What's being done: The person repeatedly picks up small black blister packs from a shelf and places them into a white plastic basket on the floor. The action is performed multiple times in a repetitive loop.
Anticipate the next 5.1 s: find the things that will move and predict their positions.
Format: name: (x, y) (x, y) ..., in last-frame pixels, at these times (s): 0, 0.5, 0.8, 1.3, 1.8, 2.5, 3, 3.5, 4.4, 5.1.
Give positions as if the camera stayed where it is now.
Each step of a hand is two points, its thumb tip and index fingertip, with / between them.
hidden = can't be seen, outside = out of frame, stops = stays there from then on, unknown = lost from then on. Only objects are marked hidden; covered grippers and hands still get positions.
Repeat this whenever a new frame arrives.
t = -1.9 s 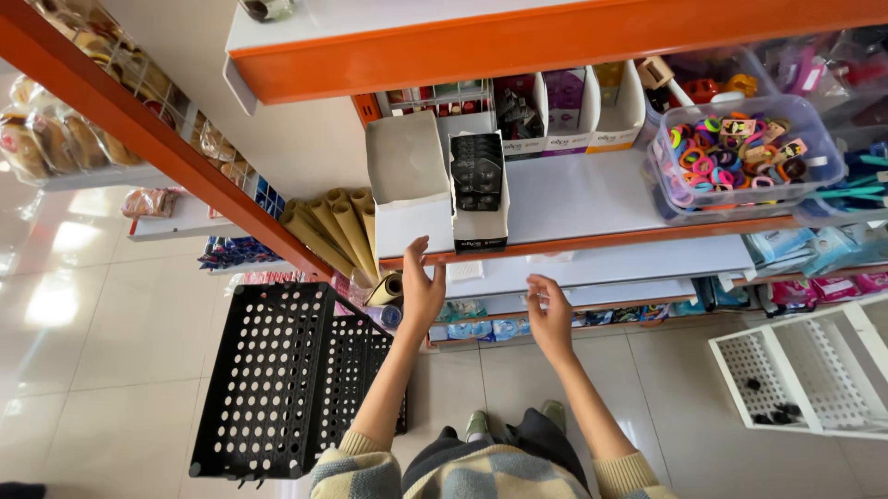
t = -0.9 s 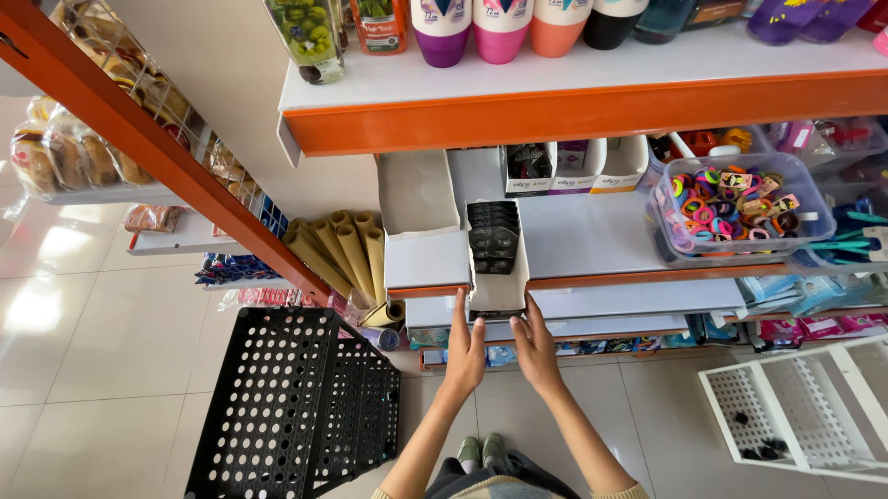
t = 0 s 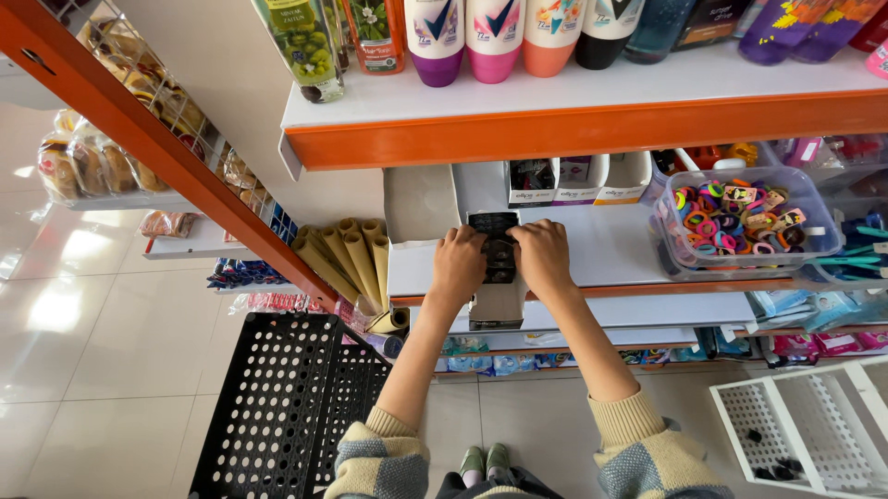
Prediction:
black blister pack: (498, 259) (502, 245) (521, 258) (592, 379) (700, 435) outside outside outside outside outside
left hand: (482, 258)/(486, 239) (486, 241)/(488, 231) (504, 251)/(503, 243) (576, 353)/(581, 350) (693, 404)/(698, 400) outside outside outside outside outside
right hand: (520, 245)/(511, 236) (516, 233)/(516, 226) (555, 233)/(554, 229) (635, 370)/(616, 367) (741, 451)/(729, 446) outside outside outside outside outside

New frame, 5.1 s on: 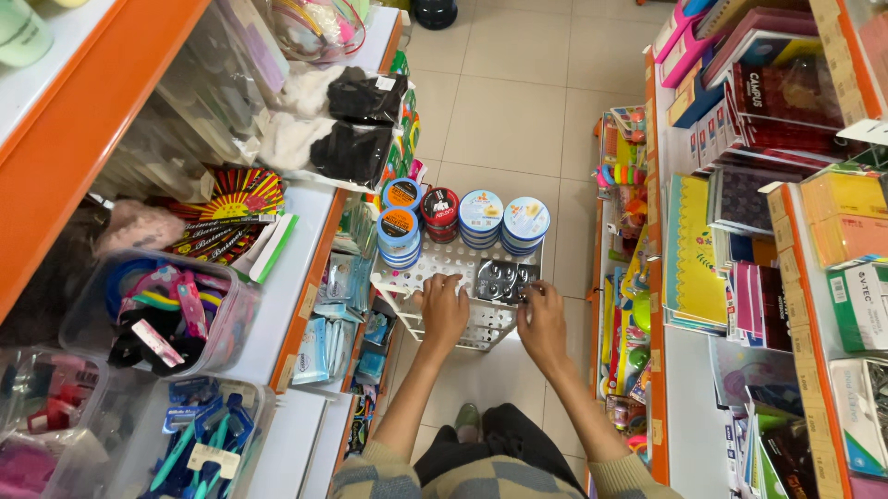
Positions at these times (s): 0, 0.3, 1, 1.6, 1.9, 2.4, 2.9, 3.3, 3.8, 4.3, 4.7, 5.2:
left hand: (463, 291)/(461, 284) (431, 383)/(434, 368) outside outside outside outside outside outside outside outside outside outside
right hand: (523, 306)/(524, 292) (471, 386)/(466, 381) outside outside outside outside outside outside outside outside outside outside

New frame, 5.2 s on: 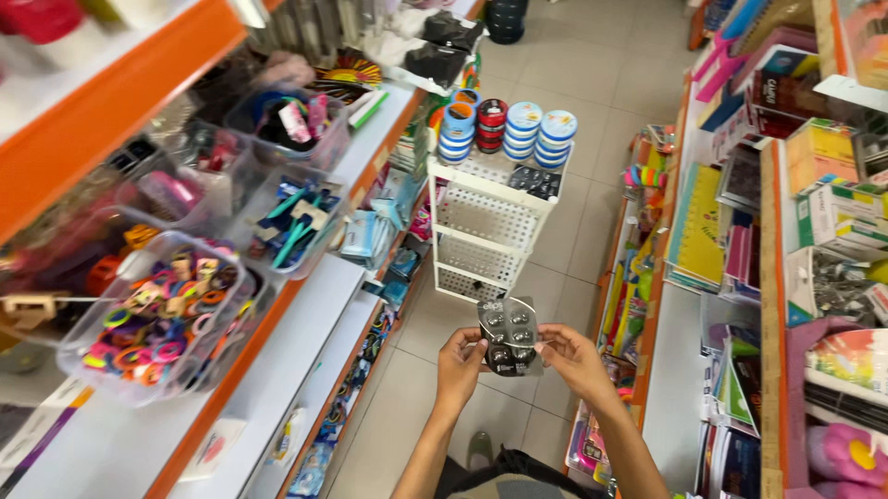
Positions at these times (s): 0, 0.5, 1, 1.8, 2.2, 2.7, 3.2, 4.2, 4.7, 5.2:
black blister pack: (509, 335) (545, 284) (547, 208) (531, 183) (533, 179) (531, 182) (532, 173) hidden hidden hidden
stack of black blister packs: (534, 184) (534, 184) (534, 184) (534, 184) (534, 181) (532, 184) (534, 175) (492, 142) stops
left hand: (486, 341)/(488, 335) (521, 288)/(524, 286) (518, 206)/(521, 209) (510, 173)/(503, 173) (525, 176)/(511, 185) (527, 170)/(513, 181) (541, 157)/(509, 167) (485, 152)/(469, 131) (499, 150)/(468, 141) (492, 148)/(471, 136)
right hand: (537, 348)/(534, 332) (565, 287)/(565, 273) (564, 203)/(561, 195) (552, 176)/(547, 169) (544, 183)/(546, 168) (539, 189)/(541, 178) (541, 182)/(539, 168) (496, 157)/(506, 141) (492, 154)/(503, 138) (488, 153)/(506, 138)

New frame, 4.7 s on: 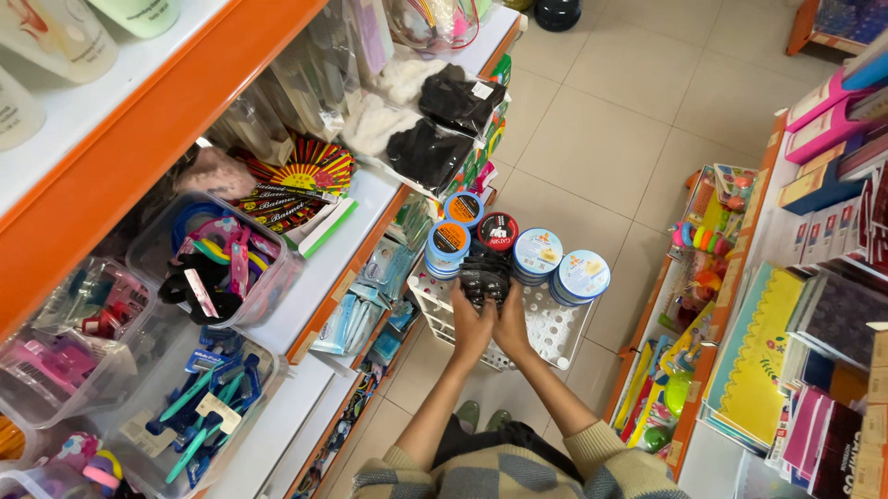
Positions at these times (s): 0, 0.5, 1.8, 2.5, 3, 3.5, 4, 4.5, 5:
left hand: (494, 299)/(457, 275) (486, 293)/(462, 267) (502, 295)/(460, 274) (509, 303)/(456, 276) (507, 293)/(462, 273) (510, 295)/(463, 268) (507, 297)/(462, 272) (501, 309)/(455, 277) (442, 341)/(419, 313)
right hand: (486, 296)/(505, 272) (481, 294)/(509, 273) (497, 300)/(506, 287) (495, 304)/(502, 281) (496, 299)/(503, 279) (500, 299)/(507, 279) (495, 298)/(500, 287) (489, 304)/(510, 276) (507, 343)/(504, 328)

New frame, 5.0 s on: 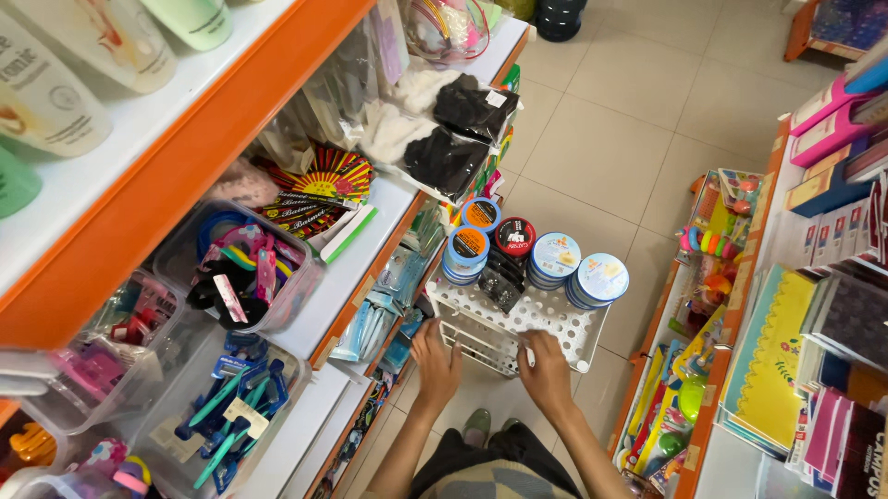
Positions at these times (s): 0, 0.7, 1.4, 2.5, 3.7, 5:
left hand: (459, 344)/(436, 317) outside outside outside outside outside
right hand: (525, 345)/(521, 330) outside/(538, 498) outside outside outside outside

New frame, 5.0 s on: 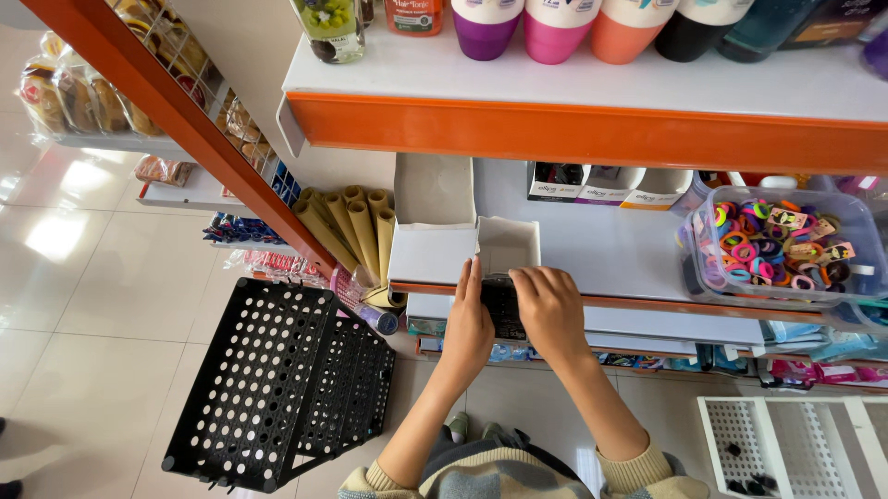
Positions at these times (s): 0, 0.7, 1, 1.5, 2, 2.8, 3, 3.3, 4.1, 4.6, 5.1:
black blister pack: (502, 308) (577, 344) (610, 383) (746, 479) outside outside outside outside outside outside outside
left hand: (474, 306)/(479, 253) (509, 281)/(491, 242) (590, 347)/(599, 323) (730, 448)/(739, 451) outside outside outside outside outside outside outside
right hand: (521, 281)/(511, 276) (620, 327)/(619, 318) (644, 371)/(643, 367) (788, 496)/(787, 489) outside outside outside outside outside outside outside

